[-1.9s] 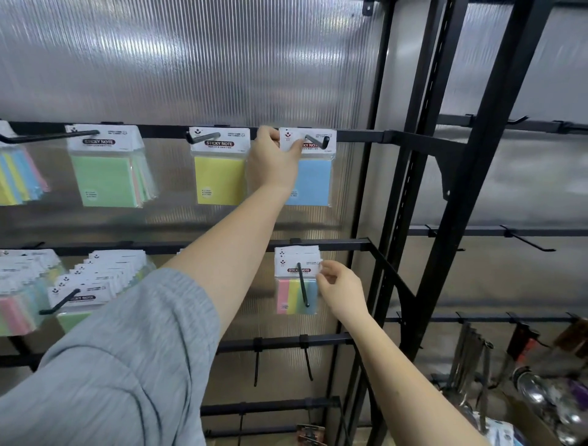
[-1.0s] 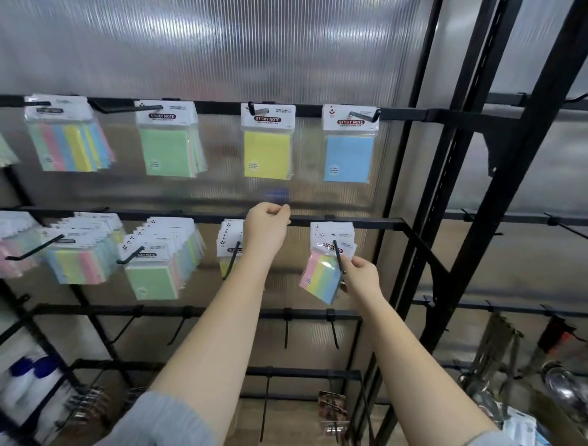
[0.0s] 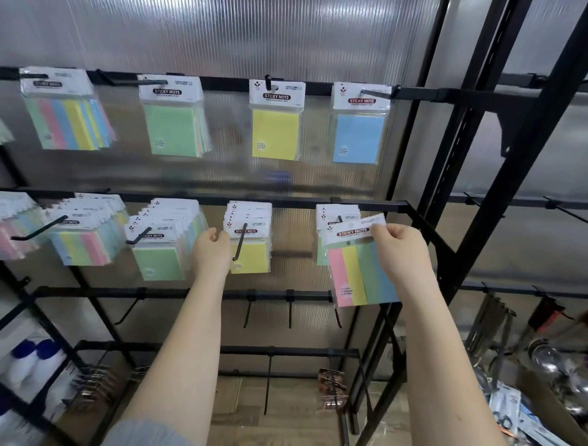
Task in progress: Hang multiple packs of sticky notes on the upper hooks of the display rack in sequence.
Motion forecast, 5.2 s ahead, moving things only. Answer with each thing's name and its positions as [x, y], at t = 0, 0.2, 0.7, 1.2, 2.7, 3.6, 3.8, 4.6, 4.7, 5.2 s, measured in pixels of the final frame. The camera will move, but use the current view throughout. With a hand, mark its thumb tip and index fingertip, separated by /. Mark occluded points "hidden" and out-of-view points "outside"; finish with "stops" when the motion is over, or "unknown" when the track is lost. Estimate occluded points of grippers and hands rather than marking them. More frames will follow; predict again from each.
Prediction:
pink-yellow-green-blue striped sticky note pack: [362, 262] [359, 252] [356, 251] [355, 252] [362, 220] [356, 214] [355, 210] [322, 212] [314, 218] [258, 283]
yellow sticky note pack: [249, 246] [249, 246] [247, 247] [250, 258] [257, 153] [271, 127] [272, 124] [277, 123] stops
left hand: [221, 233]/[216, 227] [226, 244]/[236, 236] [232, 246]/[230, 242] [234, 238]/[247, 245] [241, 112]/[243, 151] [260, 86]/[256, 114] [262, 89]/[257, 112] [237, 125]/[240, 131] [220, 138]/[225, 143] [87, 242]/[99, 242]
right hand: [378, 226]/[374, 247] [380, 217]/[376, 240] [379, 218]/[372, 235] [378, 219]/[370, 235] [375, 189]/[365, 201] [372, 185]/[363, 205] [371, 181]/[361, 199] [343, 180]/[330, 202] [337, 185]/[321, 204] [283, 241]/[286, 293]

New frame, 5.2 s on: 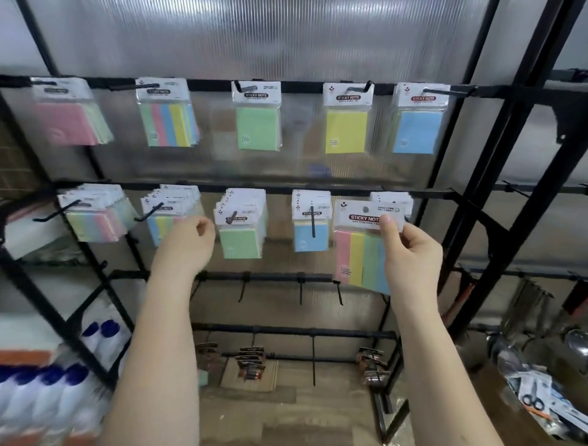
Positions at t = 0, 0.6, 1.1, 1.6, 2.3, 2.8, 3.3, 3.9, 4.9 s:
pink-yellow-green-blue striped sticky note pack: [367, 246] [231, 279] [15, 197] outside outside [93, 108] [84, 109] stops
left hand: [210, 219]/[211, 221] [112, 256]/[117, 244] [47, 205]/[65, 201] [74, 189]/[86, 181] [93, 182]/[100, 175] [94, 175]/[100, 168] [85, 177]/[92, 169] [56, 190]/[61, 181] [38, 203]/[43, 191]
right hand: [385, 212]/[394, 251] [277, 231]/[281, 257] [133, 172]/[132, 192] [105, 90]/[105, 114] [125, 88]/[107, 115] [160, 90]/[159, 101] [174, 113]/[183, 114] [182, 213]/[186, 210] [167, 218]/[166, 220]

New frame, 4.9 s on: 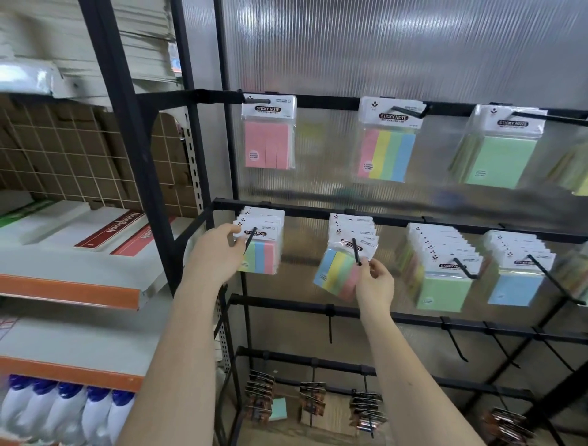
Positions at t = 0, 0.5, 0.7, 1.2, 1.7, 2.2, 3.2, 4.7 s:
blue-yellow-green-pink striped sticky note pack: [345, 267] [364, 292] [375, 284] [380, 280] [376, 282] [378, 287] [447, 151] [400, 140]
yellow-green-blue-pink striped sticky note pack: [256, 250] [256, 250] [256, 250] [261, 251] [247, 264] [230, 282] [284, 239] [306, 211]
left hand: [240, 236]/[237, 220] [236, 236]/[239, 230] [242, 240]/[249, 242] [248, 242]/[247, 245] [229, 240]/[239, 256] [210, 248]/[215, 268] [267, 201]/[267, 225] [290, 171]/[290, 190]
right hand: [364, 258]/[357, 260] [389, 263]/[387, 284] [400, 254]/[401, 278] [409, 251]/[409, 274] [404, 252]/[405, 277] [411, 253]/[404, 287] [452, 106]/[446, 133] [407, 110]/[419, 111]

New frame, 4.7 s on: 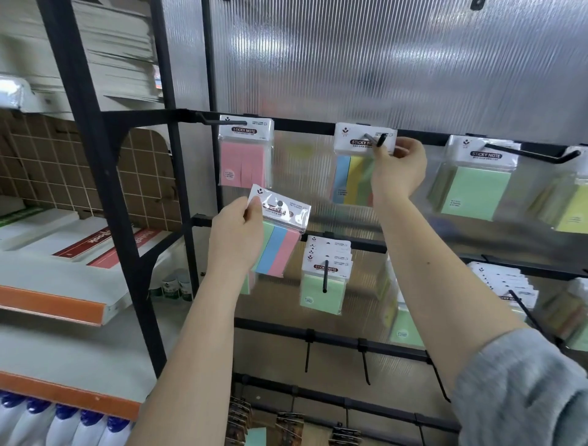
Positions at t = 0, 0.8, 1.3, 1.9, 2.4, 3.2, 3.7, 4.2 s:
blue-yellow-green-pink striped sticky note pack: [362, 166] [370, 141] hidden hidden hidden hidden hidden hidden
yellow-green-blue-pink striped sticky note pack: [274, 233] [347, 189] [374, 175] [365, 180] [362, 168] stops
left hand: [253, 193]/[256, 211] [340, 147]/[329, 176] [368, 131]/[367, 149] [357, 141]/[352, 168] [363, 130]/[343, 152] [334, 152]/[325, 157] [293, 199]/[289, 204] [249, 225]/[247, 228]
right hand: [378, 137]/[391, 139] [384, 272]/[376, 276] [373, 284]/[378, 265] [372, 288]/[378, 268] [367, 280]/[374, 260] [356, 278]/[364, 262] [345, 286]/[340, 276] [342, 274]/[336, 285]

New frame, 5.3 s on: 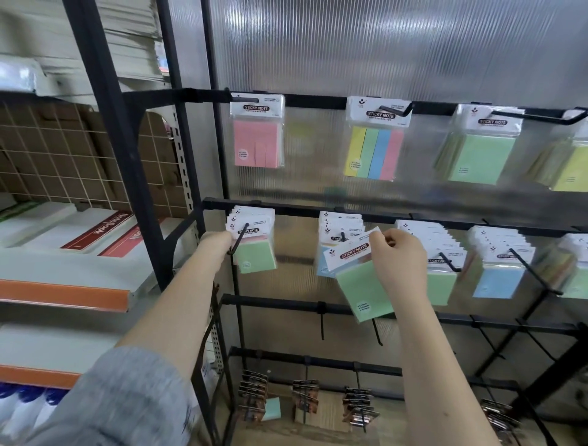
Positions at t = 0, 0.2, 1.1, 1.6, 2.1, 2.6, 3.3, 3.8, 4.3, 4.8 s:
green sticky note pack: [366, 276] [365, 273] [364, 265] [377, 252] [443, 257] [558, 238] outside [574, 158] [574, 155] [570, 160]
green sticky note pack: [252, 247] [253, 250] [231, 276] [222, 272] [282, 250] [437, 256] [510, 244] [507, 225] [509, 211] [503, 211]
left hand: [231, 240]/[231, 239] [235, 247]/[236, 247] [213, 246]/[222, 255] [208, 231]/[209, 238] [265, 207]/[267, 228] [360, 209]/[366, 234] [408, 202]/[402, 225] [397, 186]/[404, 213] [401, 177]/[407, 203] [400, 175]/[404, 201]
right hand: [378, 234]/[379, 252] [379, 232]/[382, 251] [386, 233]/[387, 250] [390, 219]/[394, 247] [474, 219]/[466, 234] [587, 199]/[582, 215] outside outside outside outside

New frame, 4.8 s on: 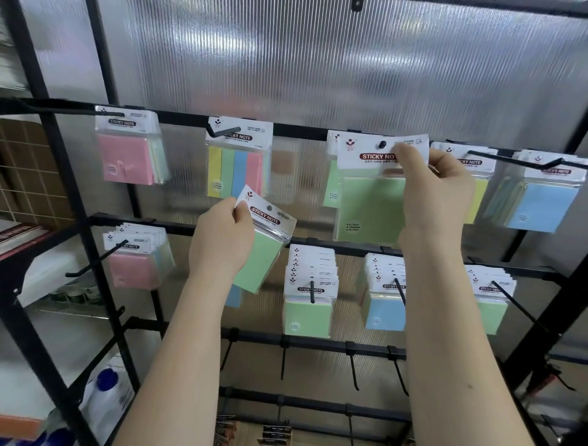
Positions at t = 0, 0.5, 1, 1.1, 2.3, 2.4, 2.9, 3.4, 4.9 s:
green sticky note pack: [379, 190] [362, 182] [354, 173] [355, 173] hidden hidden hidden hidden hidden
green sticky note pack: [258, 242] [259, 238] [264, 232] [268, 228] [365, 186] [365, 188] [360, 191] [354, 175] [354, 175]
left hand: [238, 198]/[234, 226] [238, 194]/[236, 222] [241, 188]/[237, 216] [245, 188]/[238, 216] [354, 143]/[346, 174] [355, 146]/[348, 176] [360, 143]/[342, 173] [350, 144]/[341, 159] [272, 269]/[281, 271]
right hand: [397, 148]/[403, 160] [380, 145]/[378, 157] [366, 145]/[379, 147] [371, 145]/[389, 145] [400, 275]/[392, 276] [401, 276]/[394, 277] [401, 279]/[394, 280] [407, 273]/[398, 276] [401, 300]/[398, 305]

